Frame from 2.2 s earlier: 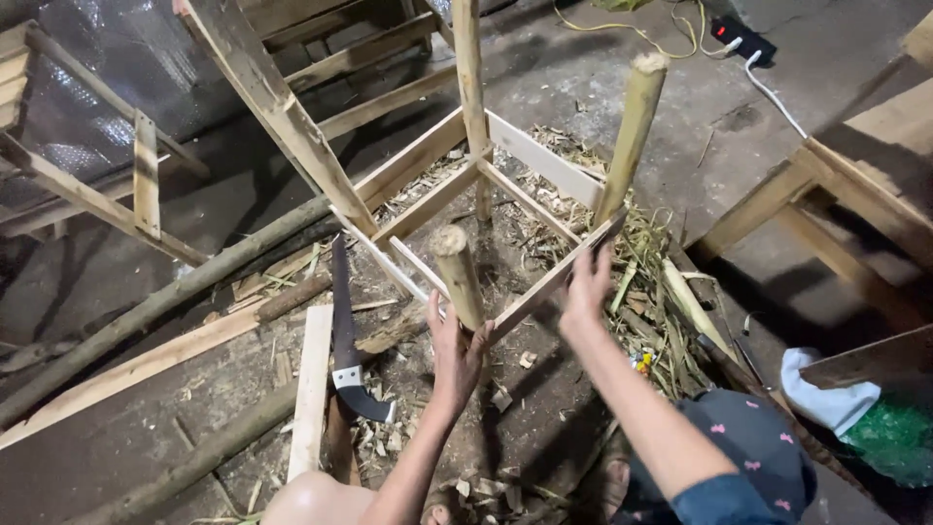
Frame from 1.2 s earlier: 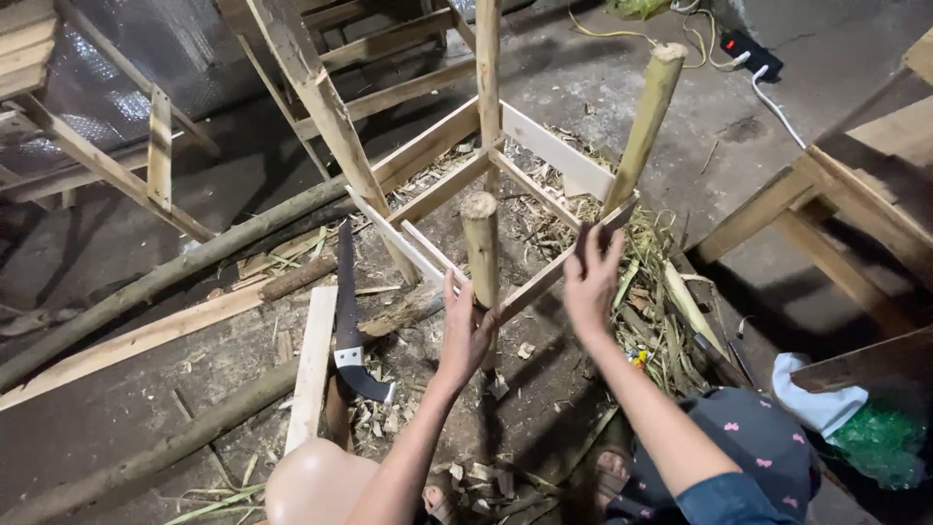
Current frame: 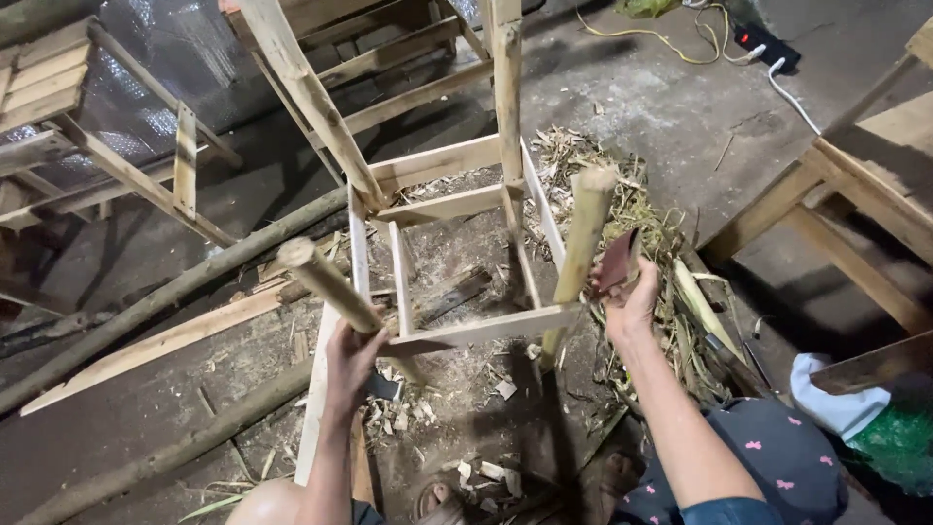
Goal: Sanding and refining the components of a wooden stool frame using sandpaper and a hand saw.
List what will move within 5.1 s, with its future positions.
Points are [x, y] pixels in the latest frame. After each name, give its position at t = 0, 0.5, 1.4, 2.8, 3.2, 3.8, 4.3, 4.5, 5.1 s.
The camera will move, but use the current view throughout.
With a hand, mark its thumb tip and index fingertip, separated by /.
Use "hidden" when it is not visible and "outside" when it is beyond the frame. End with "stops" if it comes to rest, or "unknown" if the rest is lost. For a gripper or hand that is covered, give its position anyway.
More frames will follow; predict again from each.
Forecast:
dark red sandpaper piece: [618, 261] [593, 301] hidden hidden hidden hidden hidden [555, 245] hidden
left hand: [398, 333]/[382, 313] [528, 354]/[512, 311] [513, 341]/[514, 329] [510, 338]/[510, 333] [511, 342]/[511, 333] [512, 341]/[514, 330] [509, 328]/[510, 326] stops
right hand: [640, 254]/[619, 257] [593, 287]/[590, 273] [574, 258]/[574, 262] [586, 279]/[592, 277] [563, 246]/[563, 237] [556, 251]/[572, 252] [579, 262]/[579, 257] [563, 222]/[557, 217] [589, 296]/[588, 289]

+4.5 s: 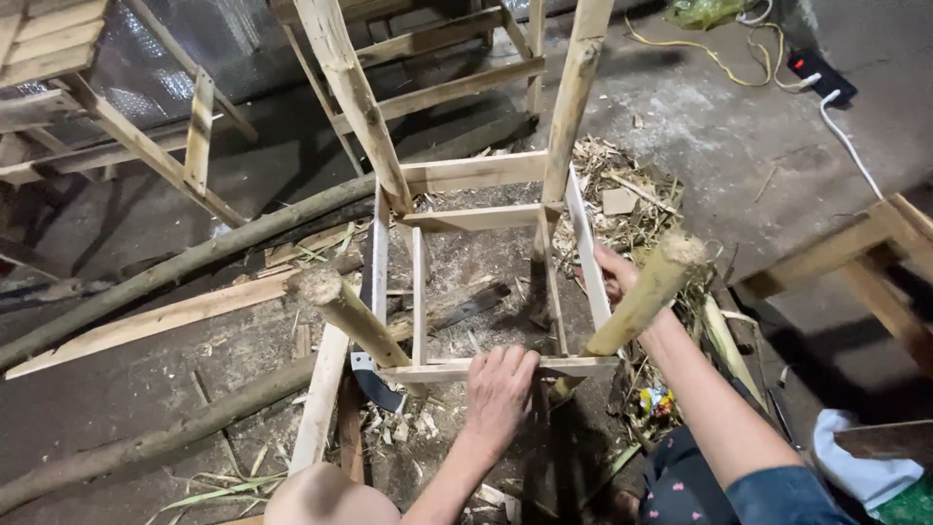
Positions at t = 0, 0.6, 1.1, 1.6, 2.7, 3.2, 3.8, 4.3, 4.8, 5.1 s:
dark red sandpaper piece: [583, 271] hidden hidden hidden hidden hidden hidden [591, 241] [574, 241] [562, 187]
left hand: [528, 357]/[527, 358] [524, 360]/[525, 357] [521, 377]/[527, 366] [523, 379]/[529, 365] [525, 382]/[532, 365] [526, 380]/[532, 365] [530, 366]/[531, 360] [524, 359]/[524, 352] stops
right hand: [596, 248]/[587, 239] [618, 333]/[615, 322] [603, 300]/[601, 287] [598, 283]/[596, 275] [613, 326]/[619, 326] [613, 326]/[615, 329] [599, 316]/[599, 316] [588, 266]/[587, 235] [577, 264]/[570, 241] [563, 207]/[562, 187]

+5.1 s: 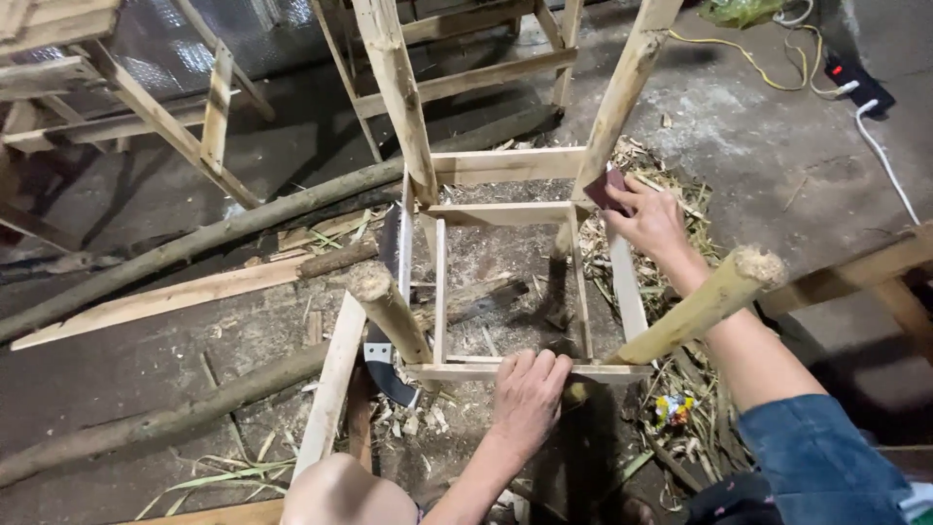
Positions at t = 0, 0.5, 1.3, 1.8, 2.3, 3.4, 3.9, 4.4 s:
dark red sandpaper piece: [606, 190] [621, 238] [615, 206] [637, 290] [624, 272] [847, 327] [879, 325] [736, 523]
left hand: [560, 366]/[559, 364] [563, 372]/[563, 367] [566, 378]/[568, 373] [631, 401]/[643, 418] outside unknown
right hand: [606, 211]/[606, 189] [626, 262]/[622, 234] [608, 231]/[607, 206] [644, 324]/[636, 290] [620, 301]/[623, 267] [864, 307]/[858, 311] [900, 308]/[891, 315] outside/[683, 460]

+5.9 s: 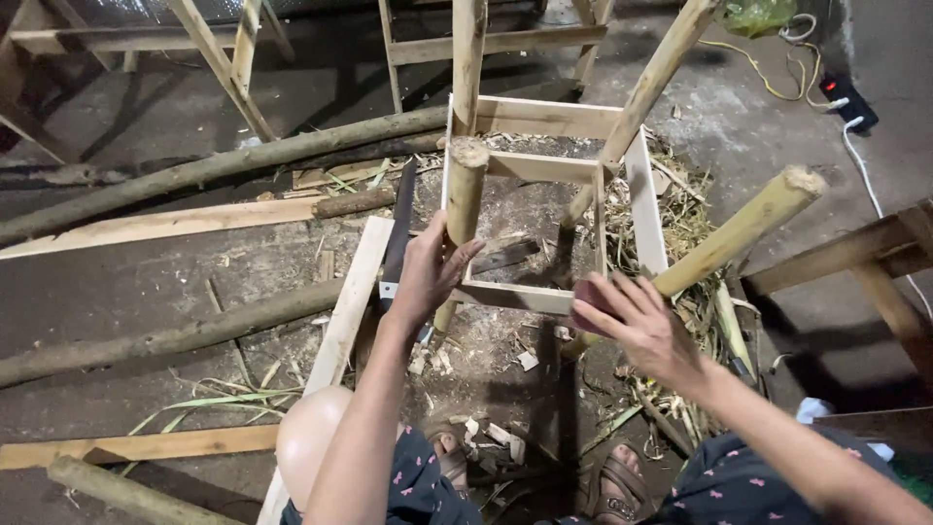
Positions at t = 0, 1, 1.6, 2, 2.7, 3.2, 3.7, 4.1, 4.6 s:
dark red sandpaper piece: [590, 299] [619, 306] [639, 315] [600, 300] [623, 304] [635, 308] [588, 297] [510, 273] [524, 285]
right hand: [589, 322]/[565, 296] [632, 332]/[616, 291] [651, 347]/[643, 301] [614, 326]/[600, 281] [615, 324]/[605, 292] [635, 330]/[620, 307] [601, 314]/[573, 285] [539, 305]/[517, 266] [551, 303]/[527, 279]

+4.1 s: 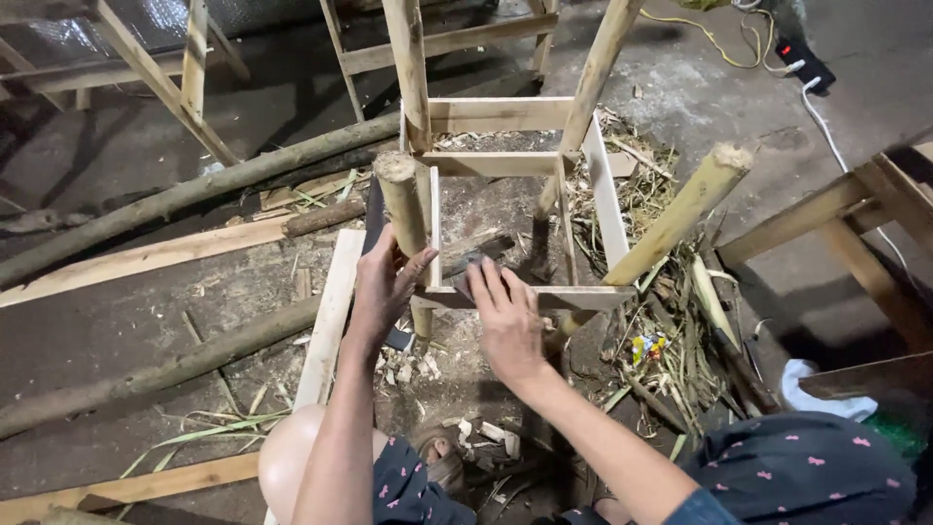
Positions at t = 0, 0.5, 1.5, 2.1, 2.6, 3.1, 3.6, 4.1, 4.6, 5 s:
dark red sandpaper piece: [471, 277] [486, 287] [554, 295] [556, 293] [532, 288] [586, 304] [594, 305] [549, 295] [445, 300] [509, 300]
right hand: [504, 305]/[477, 269] [514, 302]/[487, 281] [549, 304]/[534, 290] [565, 308]/[540, 277] [525, 290]/[514, 278] [591, 328]/[571, 289] [598, 319]/[576, 293] [551, 307]/[519, 301] [484, 293]/[429, 301] [537, 291]/[488, 301]

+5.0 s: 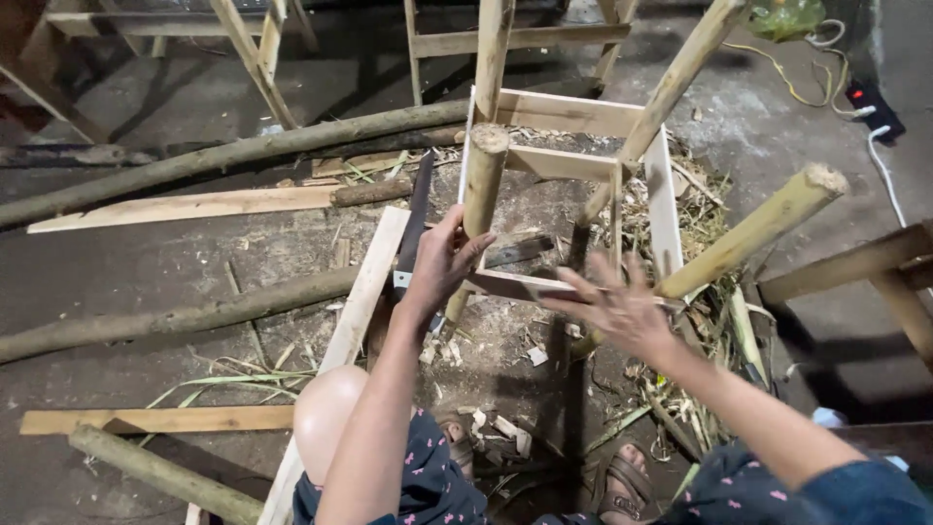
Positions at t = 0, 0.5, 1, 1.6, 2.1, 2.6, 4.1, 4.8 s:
wooden stool frame with round legs: [566, 197] [578, 194] [585, 194] [586, 193] [582, 196] [588, 197] [600, 190] [566, 197]
dark red sandpaper piece: [557, 295] [650, 308] [594, 297] [517, 285] [647, 304] [655, 307] [600, 287] [441, 259]
left hand: [494, 235]/[482, 221] [499, 237]/[486, 220] [501, 234]/[490, 219] [499, 233]/[489, 218] [501, 238]/[490, 219] [501, 231]/[484, 201] [593, 308]/[597, 279] [427, 244]/[438, 240]
right hand: [586, 291]/[538, 291] [639, 317]/[619, 301] [623, 289]/[574, 296] [549, 280]/[513, 278] [672, 291]/[619, 295] [674, 306]/[632, 301] [613, 321]/[633, 245] [645, 284]/[652, 275]

